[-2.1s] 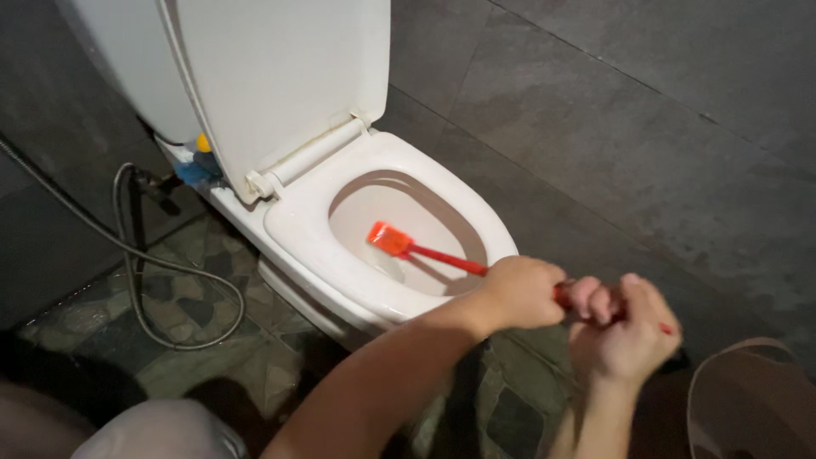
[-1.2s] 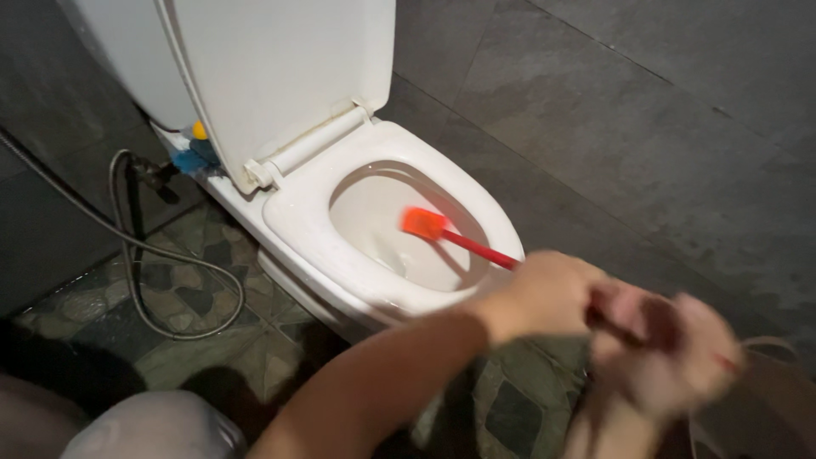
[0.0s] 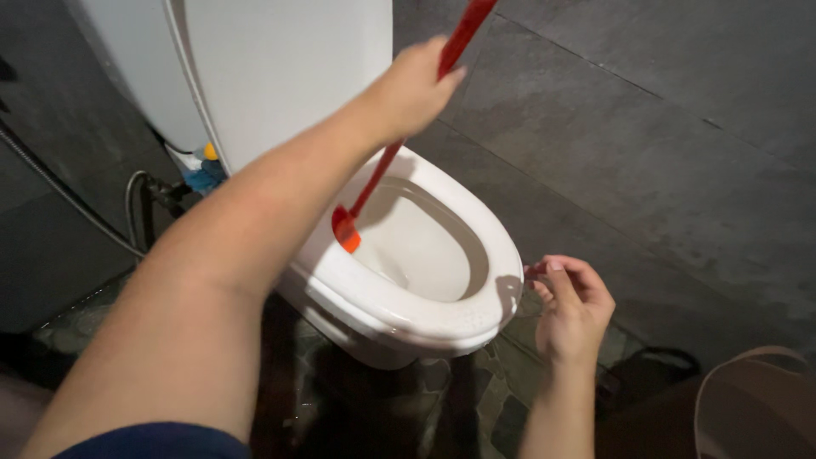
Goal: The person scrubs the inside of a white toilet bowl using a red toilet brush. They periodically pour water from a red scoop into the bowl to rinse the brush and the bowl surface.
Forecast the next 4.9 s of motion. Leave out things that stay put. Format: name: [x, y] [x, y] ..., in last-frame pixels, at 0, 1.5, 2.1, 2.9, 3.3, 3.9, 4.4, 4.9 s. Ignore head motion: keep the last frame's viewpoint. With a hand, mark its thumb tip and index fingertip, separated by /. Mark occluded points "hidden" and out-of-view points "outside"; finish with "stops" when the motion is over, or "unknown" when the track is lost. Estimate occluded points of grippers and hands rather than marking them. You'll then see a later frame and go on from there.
red toilet brush: [405, 128] [385, 127] [406, 151] [407, 123] [409, 137] [413, 130] [411, 114] [389, 131]
left hand: [460, 81]/[448, 78] [431, 50]/[424, 50] [473, 92]/[446, 116] [482, 73]/[453, 86] [480, 97]/[453, 103] [472, 88]/[449, 97] [472, 72]/[444, 81] [455, 49]/[425, 18]
right hand: [554, 263]/[550, 260] [547, 269]/[541, 267] [546, 268]/[541, 266] [540, 268]/[533, 266] [538, 269]/[532, 267] [544, 269]/[535, 267] [543, 268]/[534, 267] [546, 272]/[540, 270]

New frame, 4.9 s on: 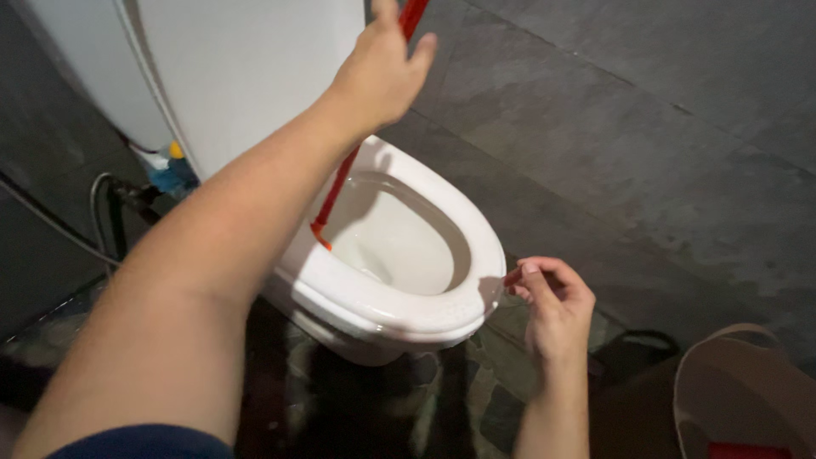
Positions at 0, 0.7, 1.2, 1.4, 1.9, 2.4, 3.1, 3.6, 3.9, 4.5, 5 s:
red toilet brush: [363, 128] [413, 190] [446, 186] [450, 204] [511, 290] [525, 311] [478, 281] [480, 284] [489, 281] [472, 274] [476, 275]
left hand: [427, 41]/[395, 10] [457, 141]/[447, 151] [511, 121]/[477, 147] [507, 159]/[478, 201] [600, 312]/[590, 310] [600, 365]/[607, 353] [566, 305]/[565, 299] [547, 310]/[539, 305] [554, 312]/[540, 302] [548, 297]/[531, 290] [552, 304]/[535, 291]
right hand: [528, 264]/[522, 263] [526, 265]/[520, 264] [522, 265]/[516, 263] [527, 264]/[521, 264] [619, 279]/[567, 270] [608, 362]/[587, 347] [543, 294]/[530, 293] [544, 299]/[532, 303] [555, 291]/[541, 305] [551, 276]/[537, 291] [564, 282]/[550, 290]

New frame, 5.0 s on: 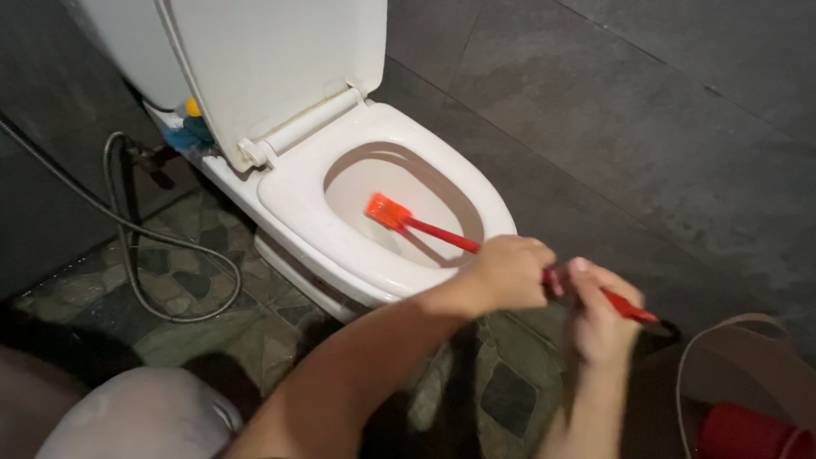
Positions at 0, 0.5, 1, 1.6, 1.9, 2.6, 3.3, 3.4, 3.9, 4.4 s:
red toilet brush: [488, 251] [492, 254] [489, 252] [524, 262] [479, 248] [536, 265] [489, 239] [490, 244] [498, 239] [499, 247]
left hand: [563, 283]/[546, 270] [558, 290]/[552, 275] [558, 283]/[549, 271] [585, 304]/[576, 291] [551, 282]/[542, 269] [600, 309]/[589, 294] [559, 282]/[549, 269] [563, 281]/[551, 269] [564, 275]/[555, 269] [560, 280]/[551, 278]
right hand: [578, 259]/[563, 266] [582, 251]/[569, 264] [579, 253]/[566, 262] [618, 293]/[601, 304] [569, 245]/[556, 268] [643, 305]/[629, 326] [619, 260]/[592, 306] [614, 267]/[589, 310] [620, 288]/[590, 325] [615, 311]/[588, 340]

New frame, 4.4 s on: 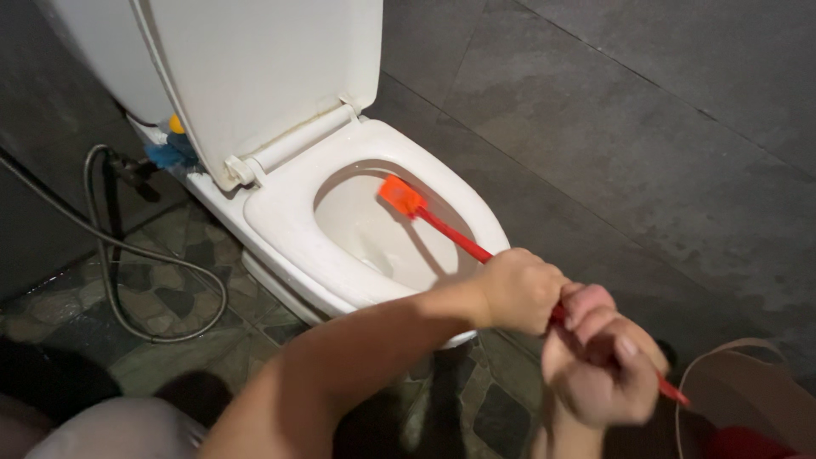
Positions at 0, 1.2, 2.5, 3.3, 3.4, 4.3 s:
red toilet brush: [500, 266] [504, 274] [502, 293] [486, 268] [498, 278] [470, 268]
left hand: [561, 300]/[552, 298] [563, 311]/[573, 299] [557, 332]/[564, 310] [566, 305]/[559, 286] [571, 319]/[577, 292] [548, 292]/[529, 280]
right hand: [621, 340]/[592, 369] [611, 341]/[595, 363] [610, 304]/[589, 327] [597, 279]/[571, 308] [600, 294]/[575, 319] [570, 281]/[562, 316]

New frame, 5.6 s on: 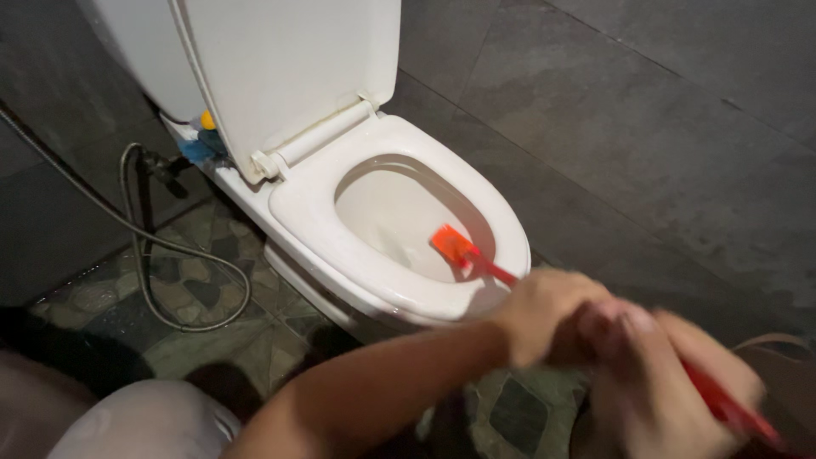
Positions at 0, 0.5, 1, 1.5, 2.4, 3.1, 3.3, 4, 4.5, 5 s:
red toilet brush: [542, 296] [546, 284] [406, 152] [384, 207] [410, 175] [452, 150] [515, 148] [428, 245] [454, 283] [523, 272]
left hand: [604, 335]/[601, 312] [586, 311]/[591, 294] [429, 100]/[410, 165] [377, 157]/[385, 202] [435, 144]/[409, 197] [523, 122]/[466, 159] [573, 87]/[519, 148] [465, 203]/[443, 253] [503, 286]/[468, 296] [565, 283]/[554, 281]
right hand: [641, 310]/[616, 319] [649, 326]/[641, 299] [685, 280]/[662, 271] [628, 262]/[613, 254] [635, 261]/[616, 255] [614, 255]/[599, 254] [616, 255]/[604, 253] [629, 261]/[614, 260] [621, 270]/[602, 260] [651, 375]/[645, 312]

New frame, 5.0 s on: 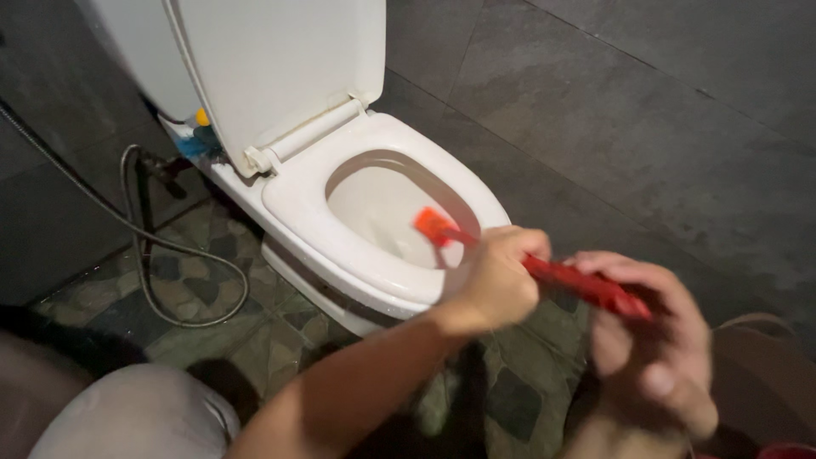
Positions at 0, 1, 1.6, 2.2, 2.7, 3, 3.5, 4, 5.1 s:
red toilet brush: [504, 256] [533, 277] [528, 273] [496, 260] [582, 243] [584, 274] [594, 288] [588, 229] [544, 106]
red water scoop: [787, 451] [787, 451] [787, 451] [787, 451] [787, 451] [766, 446] [727, 415] outside [676, 1]
left hand: [545, 269]/[535, 267] [569, 309]/[553, 295] [573, 302]/[561, 297] [542, 282]/[533, 275] [644, 257]/[622, 252] [668, 314]/[640, 297] [666, 331]/[648, 315] [641, 245]/[639, 228] [590, 89]/[579, 90]
right hand: [615, 340]/[609, 283] [608, 322]/[589, 318] [662, 291]/[631, 314] [622, 247]/[611, 254] [712, 355]/[694, 353] [682, 393]/[668, 387] [677, 428]/[675, 437] [804, 376]/[799, 403] [618, 84]/[618, 88]

